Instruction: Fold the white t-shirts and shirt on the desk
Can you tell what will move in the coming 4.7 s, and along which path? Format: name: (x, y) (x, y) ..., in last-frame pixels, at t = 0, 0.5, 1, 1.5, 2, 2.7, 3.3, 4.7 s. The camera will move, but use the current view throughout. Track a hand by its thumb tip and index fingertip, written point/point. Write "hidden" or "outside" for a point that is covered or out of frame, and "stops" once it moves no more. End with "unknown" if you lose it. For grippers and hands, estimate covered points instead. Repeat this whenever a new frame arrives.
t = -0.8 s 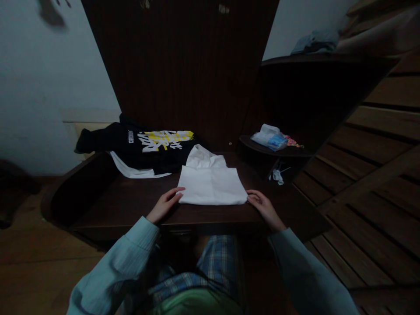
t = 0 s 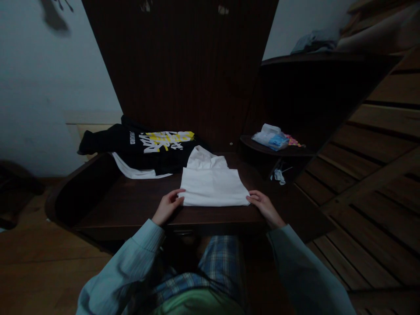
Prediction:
white t-shirt: (213, 182) (216, 194) (216, 196) (218, 192) (214, 185) (214, 187) (216, 203) (212, 192)
left hand: (184, 196)/(185, 191) (187, 207)/(188, 204) (189, 181)/(185, 178) (189, 166)/(186, 165) (190, 167)/(187, 159) (196, 225)/(199, 200) (191, 225)/(198, 208) (192, 182)/(189, 173)
right hand: (246, 196)/(247, 195) (249, 208)/(255, 211) (239, 182)/(242, 182) (243, 167)/(245, 168) (233, 165)/(235, 166) (235, 224)/(232, 202) (247, 221)/(239, 207) (230, 175)/(234, 171)

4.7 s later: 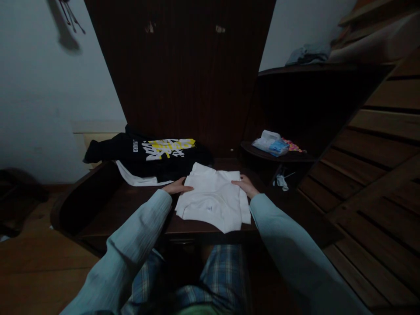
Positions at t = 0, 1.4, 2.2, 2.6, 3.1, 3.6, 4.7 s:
left hand: (193, 189)/(191, 180) (223, 192)/(228, 183) (188, 214)/(196, 212) (196, 182)/(192, 176) (194, 177)/(196, 167) (186, 189)/(185, 181) (193, 214)/(199, 210)
right hand: (232, 182)/(236, 178) (220, 211)/(216, 208) (238, 201)/(240, 199) (232, 184)/(231, 177) (232, 176)/(231, 169) (242, 188)/(240, 186) (237, 204)/(231, 202)

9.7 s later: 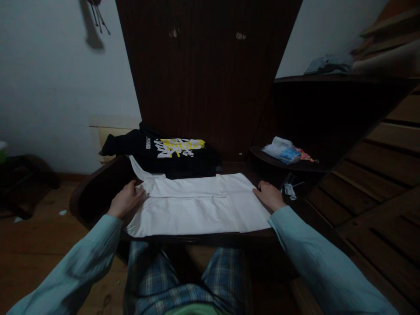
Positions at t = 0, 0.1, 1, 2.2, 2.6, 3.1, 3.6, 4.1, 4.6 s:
white t-shirt: (199, 205) (199, 206) (192, 206) (187, 206) (187, 207) (193, 207) (202, 205) (198, 206) (198, 207)
left hand: (147, 192)/(141, 187) (148, 195)/(144, 189) (234, 225)/(242, 219) (215, 228)/(220, 223) (213, 218)/(213, 216) (170, 240)/(182, 217) (138, 220)/(144, 212) (133, 209)/(140, 192) (141, 197)/(152, 194)
right hand: (253, 190)/(257, 190) (249, 190)/(253, 192) (220, 183)/(221, 182) (204, 180)/(205, 183) (210, 183)/(206, 180) (203, 195)/(200, 188) (152, 236)/(155, 211) (135, 223)/(135, 221) (132, 235)/(137, 228)

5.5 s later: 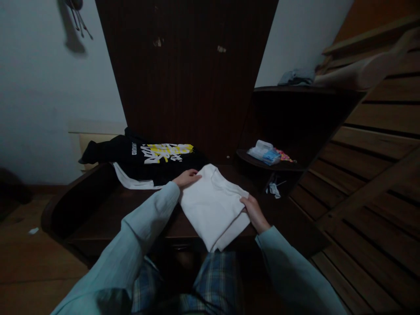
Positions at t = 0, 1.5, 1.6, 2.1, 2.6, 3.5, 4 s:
white t-shirt: (213, 206) (218, 214) (218, 211) (207, 209) stops
left hand: (201, 176)/(199, 175) (182, 217)/(188, 221) (182, 223)/(189, 227) (178, 238)/(179, 235) (176, 206)/(174, 203) (184, 201)/(183, 184) (180, 196)/(183, 193)
right hand: (239, 197)/(235, 194) (246, 224)/(255, 230) (247, 215)/(252, 221) (234, 212)/(237, 207) (234, 206)/(232, 196) (225, 195)/(222, 188) (227, 195)/(222, 192)

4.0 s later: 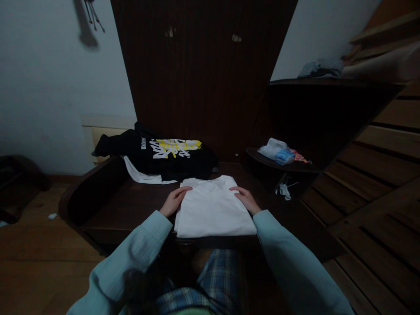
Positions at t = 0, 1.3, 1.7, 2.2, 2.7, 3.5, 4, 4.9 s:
left hand: (188, 192)/(190, 189) (183, 212)/(185, 200) (183, 226)/(187, 218) (180, 231)/(178, 209) (181, 230)/(183, 212) (180, 231)/(172, 221) (181, 221)/(171, 228) (184, 205)/(175, 207)
right hand: (234, 194)/(230, 190) (247, 223)/(242, 210) (247, 228)/(242, 216) (249, 233)/(247, 211) (248, 230)/(255, 210) (249, 233)/(251, 221) (248, 227)/(253, 233) (242, 207)/(247, 211)

